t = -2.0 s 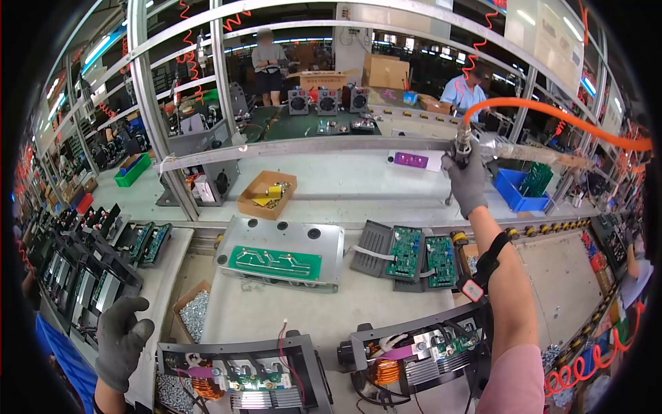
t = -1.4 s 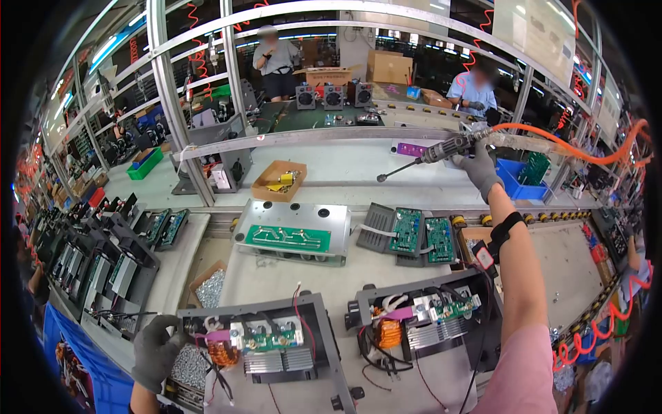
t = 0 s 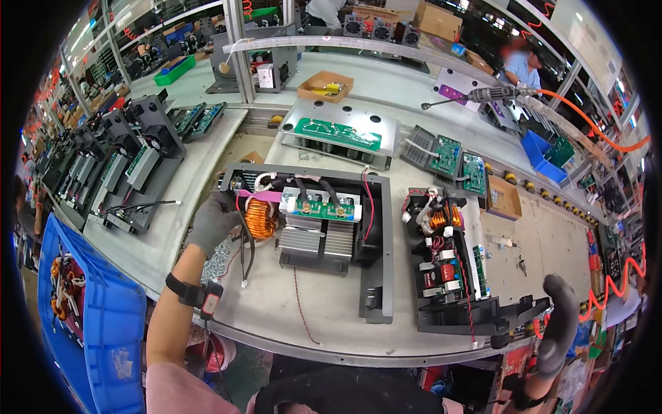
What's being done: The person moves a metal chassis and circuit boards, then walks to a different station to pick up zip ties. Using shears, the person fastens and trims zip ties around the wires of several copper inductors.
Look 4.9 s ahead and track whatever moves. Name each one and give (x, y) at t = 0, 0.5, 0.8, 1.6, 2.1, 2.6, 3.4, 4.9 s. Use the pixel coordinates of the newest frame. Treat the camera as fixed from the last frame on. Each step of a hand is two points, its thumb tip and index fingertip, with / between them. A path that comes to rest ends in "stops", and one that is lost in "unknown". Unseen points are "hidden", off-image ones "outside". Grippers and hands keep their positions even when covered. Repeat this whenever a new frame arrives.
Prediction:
black metal chassis with coil and circuit board: (316, 223) (331, 236) (393, 256) (482, 264) (530, 265) hidden hidden hidden
black metal chassis with coil and circuit board: (450, 259) (460, 249) (465, 241) (527, 268) (565, 263) hidden hidden hidden
gray conveyor pallet: (357, 243) (352, 236) (365, 233) (448, 252) (511, 244) (552, 242) stops
gray conveyor pallet: (160, 197) (160, 197) (160, 197) (160, 197) (160, 197) (160, 197) (144, 203) (195, 215)
left hand: (242, 216)/(234, 209) (243, 262)/(231, 254) (250, 260)/(234, 256) (386, 286)/(365, 283) (349, 252)/(354, 248) (268, 196)/(260, 182) (200, 219)/(191, 203) (279, 280)/(252, 261)
right hand: (548, 343)/(555, 292) (393, 310)/(386, 300) (431, 313)/(446, 295) (382, 333)/(395, 310) (459, 319)/(468, 296) (520, 314)/(530, 304) (476, 291)/(491, 281) (474, 280)/(479, 273)

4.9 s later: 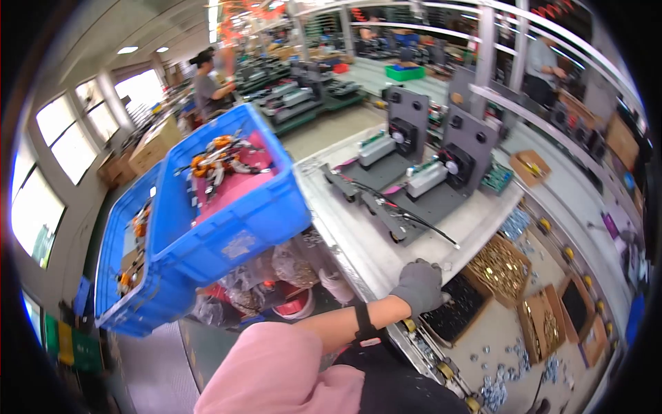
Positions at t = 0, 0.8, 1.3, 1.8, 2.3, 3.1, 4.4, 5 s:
gray conveyor pallet: (414, 207) (495, 321) (461, 293) (421, 262) (395, 257) (396, 246) hidden (425, 225)
left hand: (450, 301)/(437, 274) (438, 351)/(452, 342) unknown

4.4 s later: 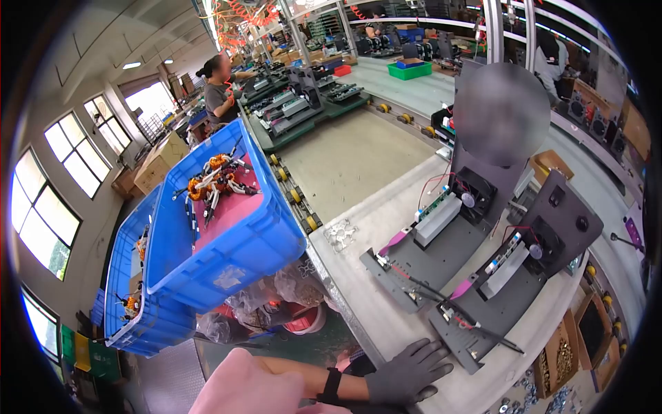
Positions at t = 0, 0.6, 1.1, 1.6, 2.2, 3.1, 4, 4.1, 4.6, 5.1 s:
orange-handled shears: hidden hidden hidden hidden hidden hidden hidden (163, 179) (105, 250) (132, 257)

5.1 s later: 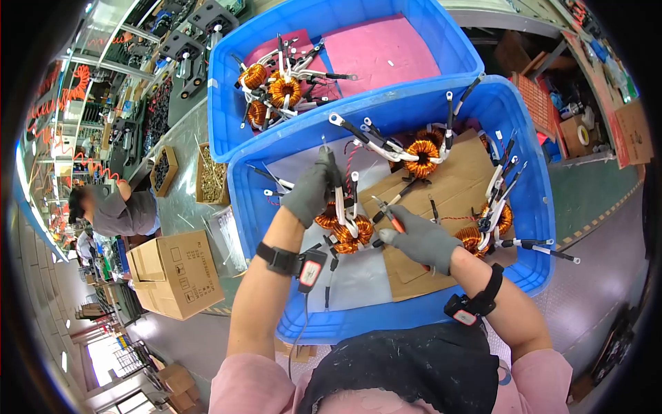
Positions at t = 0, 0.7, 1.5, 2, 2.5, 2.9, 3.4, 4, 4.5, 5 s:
orange-handled shears: (391, 216) (358, 222) (540, 240) (503, 239) (526, 236) (532, 233) (499, 217) (444, 200) (322, 196) (344, 220)
copper inductor with white leads: (471, 241) (471, 241) (471, 241) (471, 241) (463, 251) (455, 251) (442, 276) stops
copper inductor with white leads: (498, 217) (498, 217) (498, 217) (500, 216) (498, 217) (494, 220) (448, 199) (431, 201) stops
white zip tie offcuts: hidden hidden hidden (511, 200) (516, 177) (523, 165) (456, 193) (365, 227) (316, 190) (273, 159)
left hand: (318, 148)/(343, 176) (348, 194)/(344, 186) (488, 167)/(488, 162) (504, 208)/(504, 205) (517, 162)/(516, 172) (525, 171)/(521, 183) (434, 210)/(431, 220) (367, 230)/(378, 231) (261, 180)/(259, 184) (273, 174)/(271, 183)
right hand: (383, 234)/(393, 212) (363, 240)/(369, 225) (530, 254)/(540, 230) (500, 252)/(513, 231) (519, 243)/(530, 232) (527, 243)/(538, 229) (495, 229)/(507, 201) (453, 212)/(447, 185) (326, 201)/(316, 179) (310, 190)/(310, 177)

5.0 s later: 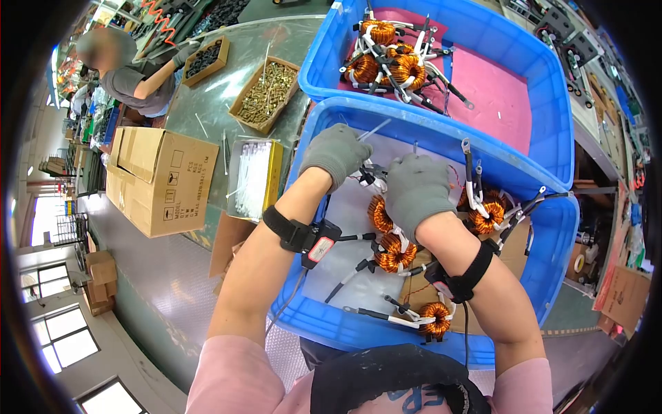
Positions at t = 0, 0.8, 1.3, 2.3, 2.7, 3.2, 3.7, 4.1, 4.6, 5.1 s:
orange-handled shears: (432, 246) (433, 291) (527, 347) (588, 210) (592, 258) (581, 282) (521, 228) (378, 212) hidden hidden
copper inductor with white leads: (384, 214) (392, 219) (387, 221) (388, 210) (399, 151) (465, 88) (490, 64) stops
copper inductor with white leads: (394, 253) (394, 253) (394, 253) (398, 256) (427, 240) hidden hidden hidden hidden hidden
copper inductor with white leads: (435, 319) (435, 319) (465, 329) (548, 139) (548, 139) hidden hidden hidden hidden hidden
white zip tie offcuts: (373, 130) (349, 144) hidden hidden hidden hidden (201, 249) hidden hidden hidden
left hand: (365, 146)/(352, 151) (344, 158)/(341, 171) (410, 217)/(394, 208) (391, 187)/(379, 174) (483, 182)/(478, 162) (536, 61)/(513, 47) (223, 235)/(216, 224) (227, 228)/(224, 226) (238, 181)/(240, 181) (259, 173)/(258, 166)
right hand: (399, 190)/(402, 176) (425, 307)/(427, 284) (502, 354)/(521, 324) (576, 203)/(583, 185) (580, 253)/(590, 233) (578, 270)/(586, 254) (494, 223)/(502, 179) (354, 213)/(354, 166) (286, 166)/(273, 152) (274, 141)/(273, 122)

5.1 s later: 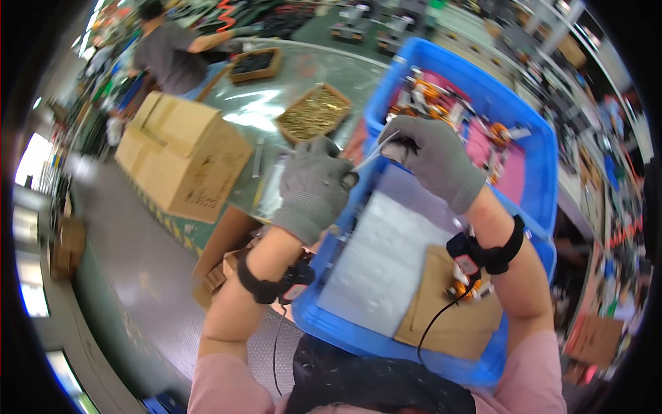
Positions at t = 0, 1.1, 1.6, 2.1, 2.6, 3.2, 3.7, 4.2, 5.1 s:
copper inductor with white leads: (465, 287) (446, 309) (438, 328) (450, 341) (454, 324) (455, 326) (453, 330) (454, 331) (458, 337)
bunch of white zip ties: (357, 168) (459, 267) (480, 300) (490, 343) (494, 282) (487, 281) (489, 284) (494, 287) (498, 304)
single white zip tie: (381, 148) (491, 273) (519, 309) (541, 334) (484, 334) (482, 323) (497, 308) (491, 310) (502, 318)
left hand: (351, 175)/(347, 170) (469, 291)/(464, 285) (476, 313)/(466, 315) (477, 350)/(473, 336) (490, 299)/(485, 307) (489, 304)/(483, 305) (482, 312)/(478, 315) (490, 312)/(488, 314) (487, 327)/(486, 327)
right hand: (390, 153)/(390, 139) (477, 315)/(476, 305) (508, 329)/(504, 330) (521, 349)/(520, 343) (487, 357)/(483, 352) (484, 340)/(480, 337) (501, 312)/(502, 305) (498, 314)/(495, 306) (514, 316)/(516, 314)

